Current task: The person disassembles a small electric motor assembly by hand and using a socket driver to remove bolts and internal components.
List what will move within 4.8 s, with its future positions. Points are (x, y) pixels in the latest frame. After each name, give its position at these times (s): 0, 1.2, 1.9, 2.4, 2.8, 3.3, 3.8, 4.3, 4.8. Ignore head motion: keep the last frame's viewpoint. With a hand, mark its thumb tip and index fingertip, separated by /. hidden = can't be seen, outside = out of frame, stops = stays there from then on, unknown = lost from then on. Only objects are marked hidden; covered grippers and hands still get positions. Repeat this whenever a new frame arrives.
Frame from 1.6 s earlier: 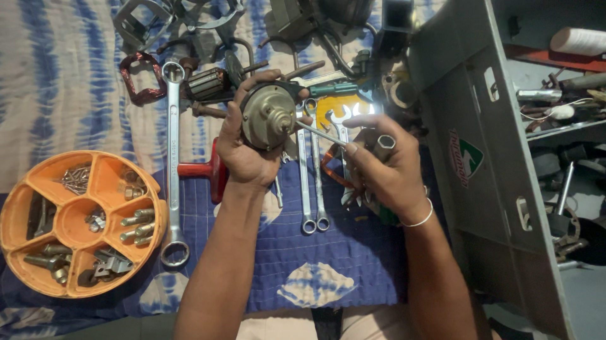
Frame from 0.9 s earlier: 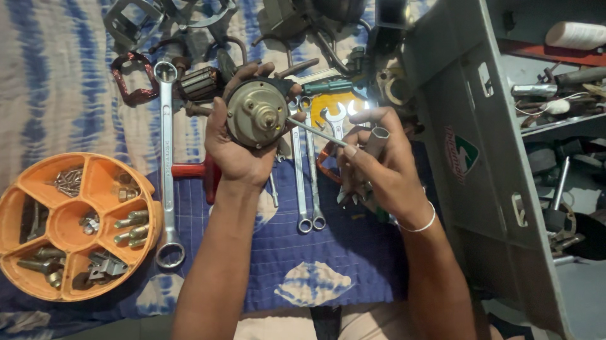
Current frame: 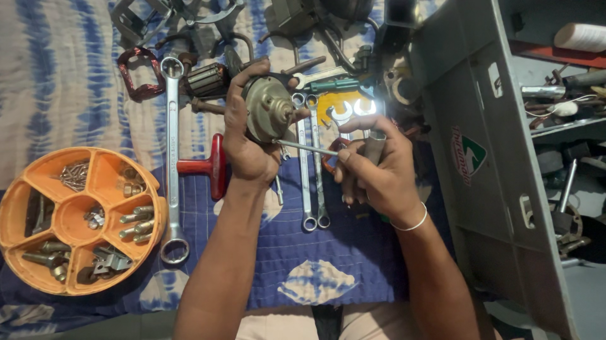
round metal motor assembly: (269, 110) (254, 115) (246, 110) (257, 114) (259, 115) (261, 115) (272, 116) (273, 117) (267, 117)
T-shaped socket driver: (339, 154) (405, 87) (342, 159) (385, 135) (357, 144) (357, 144) (355, 143) (348, 157) (366, 148)
left hand: (230, 99)/(263, 69) (192, 109)/(249, 78) (181, 104)/(235, 73) (208, 110)/(250, 77) (210, 107)/(256, 76) (214, 109)/(260, 79) (230, 115)/(271, 82) (232, 104)/(279, 82) (229, 104)/(271, 79)
right hand: (343, 153)/(342, 129) (391, 128)/(382, 113) (357, 134)/(339, 148) (372, 137)/(372, 120) (366, 141)/(367, 137) (367, 141)/(366, 136) (361, 144)/(362, 137) (335, 178)/(315, 157) (365, 175)/(392, 111)

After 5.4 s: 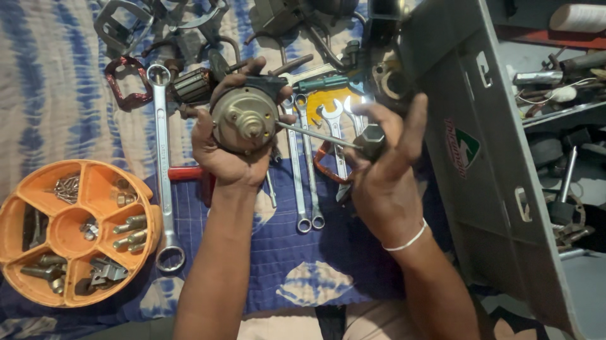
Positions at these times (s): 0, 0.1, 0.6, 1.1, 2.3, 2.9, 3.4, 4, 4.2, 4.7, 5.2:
round metal motor assembly: (245, 120) (247, 118) (258, 115) (256, 128) (241, 112) (244, 114) (243, 114) (244, 111) (244, 111) (252, 114) (251, 115)
T-shaped socket driver: (347, 144) (334, 146) (379, 127) (369, 102) (322, 126) (324, 126) (325, 127) (324, 142) (323, 136) (331, 133) (333, 112)
left hand: (195, 111)/(241, 83) (197, 110)/(247, 84) (203, 104)/(254, 77) (206, 138)/(248, 91) (197, 110)/(229, 63) (201, 111)/(233, 63) (201, 112)/(232, 59) (205, 109)/(236, 58) (206, 109)/(232, 59) (216, 112)/(244, 60) (218, 112)/(244, 61)
right hand: (357, 141)/(419, 100) (343, 148)/(388, 111) (395, 140)/(404, 131) (412, 116)/(403, 91) (330, 135)/(338, 110) (330, 136)/(339, 111) (332, 135)/(343, 109) (313, 152)/(311, 144) (331, 149)/(294, 124) (344, 135)/(375, 67) (335, 138)/(334, 76)

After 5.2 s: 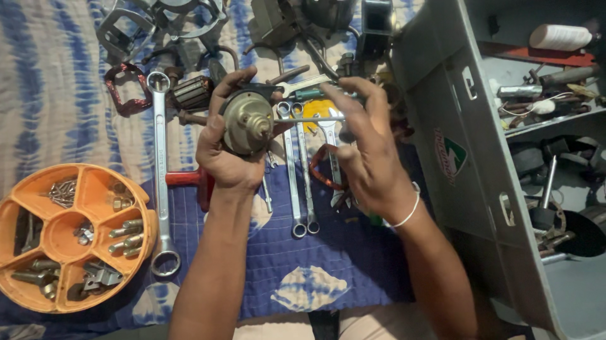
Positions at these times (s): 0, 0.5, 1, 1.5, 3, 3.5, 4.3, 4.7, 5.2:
round metal motor assembly: (248, 122) (240, 121) (247, 122) (249, 122) (246, 125) (241, 126) (242, 127) (233, 124) (241, 126)
T-shaped socket driver: (327, 119) (300, 139) (315, 119) (321, 144) (325, 154) (287, 131) (315, 158) (310, 132) (334, 147)
left hand: (216, 118)/(242, 70) (210, 117)/(236, 76) (216, 120)/(244, 70) (221, 123)/(243, 72) (214, 124)/(242, 73) (201, 119)/(238, 78) (201, 124)/(234, 79) (195, 127)/(224, 79) (202, 132)/(229, 80)
right hand: (329, 144)/(327, 85) (314, 157)/(331, 95) (322, 150)/(325, 97) (328, 146)/(353, 78) (329, 184)/(319, 108) (301, 161)/(292, 146) (332, 174)/(334, 120) (337, 145)/(337, 131) (351, 137)/(385, 95)

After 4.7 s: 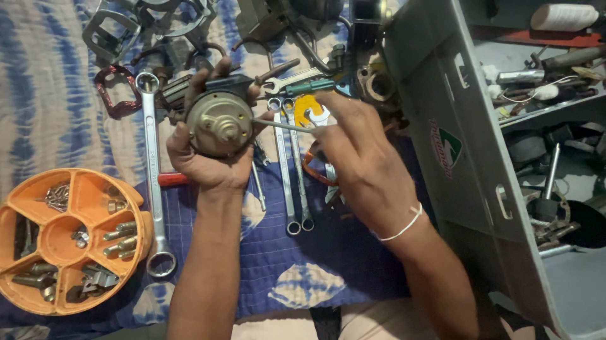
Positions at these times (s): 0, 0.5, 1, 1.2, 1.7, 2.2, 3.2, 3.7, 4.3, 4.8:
round metal motor assembly: (221, 123) (228, 125) (238, 128) (238, 130) (209, 126) (189, 122) (255, 136) stops
T-shaped socket driver: (298, 128) (325, 143) (292, 142) (293, 145) (304, 142) (288, 144) (337, 111) (323, 112) (317, 113) (313, 152)
left hand: (181, 127)/(209, 77) (187, 132)/(214, 78) (204, 136)/(229, 81) (197, 135)/(231, 79) (166, 131)/(195, 84) (147, 131)/(168, 82) (195, 123)/(261, 90) (200, 118)/(263, 84) (206, 117)/(266, 85) (200, 119)/(263, 83)
right hand: (326, 141)/(326, 126) (341, 133)/(376, 88) (318, 146)/(304, 134) (308, 161)/(309, 153) (324, 154)/(342, 99) (292, 163)/(315, 102) (289, 151)/(294, 142) (296, 146)/(295, 134) (292, 151)/(296, 137) (296, 152)/(302, 134)

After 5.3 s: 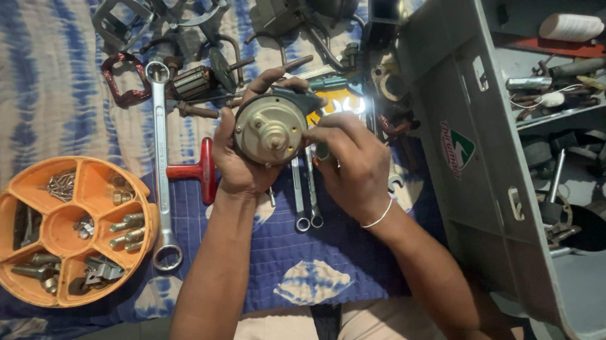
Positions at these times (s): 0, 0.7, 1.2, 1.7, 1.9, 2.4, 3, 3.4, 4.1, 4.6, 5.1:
T-shaped socket driver: (323, 149) (326, 151) (322, 155) (327, 156) (328, 158) (323, 166) (319, 169) (322, 165) (328, 167) (325, 172) (323, 170)
left hand: (219, 109)/(282, 78) (221, 110)/(284, 79) (213, 113)/(270, 70) (215, 114)/(279, 77) (217, 115)/(282, 77) (214, 112)/(274, 76) (215, 116)/(277, 74) (222, 119)/(278, 74) (220, 117)/(270, 69) (220, 119)/(275, 75) (226, 121)/(276, 74)
right hand: (313, 143)/(309, 131) (303, 148)/(312, 137) (298, 156)/(308, 142) (318, 150)/(313, 134) (298, 153)/(309, 138) (314, 151)/(306, 138) (323, 145)/(305, 137) (304, 146)/(310, 134) stops

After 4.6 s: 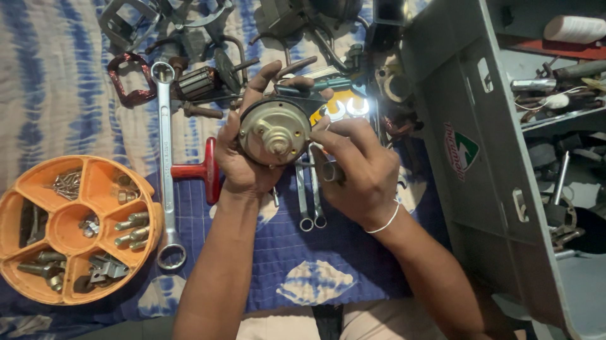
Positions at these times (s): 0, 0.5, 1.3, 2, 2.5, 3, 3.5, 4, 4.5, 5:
round metal motor assembly: (274, 131) (278, 133) (260, 121) (261, 122) (276, 131) stops
T-shaped socket driver: (330, 171) (329, 169) (386, 94) (387, 95) (359, 107) (356, 105) (352, 103) stops
left hand: (227, 117)/(282, 73) (233, 119)/(283, 72) (210, 109)/(258, 66) (212, 110)/(258, 68) (230, 117)/(285, 75) (234, 119)/(288, 76) (236, 113)/(288, 71) (235, 117)/(288, 76) (234, 115)/(288, 75) (222, 112)/(285, 75)
right hand: (317, 144)/(315, 132) (314, 147)/(318, 138) (435, 90)/(425, 85) (347, 129)/(350, 123) (307, 143)/(318, 136) (314, 145)/(315, 135) stops

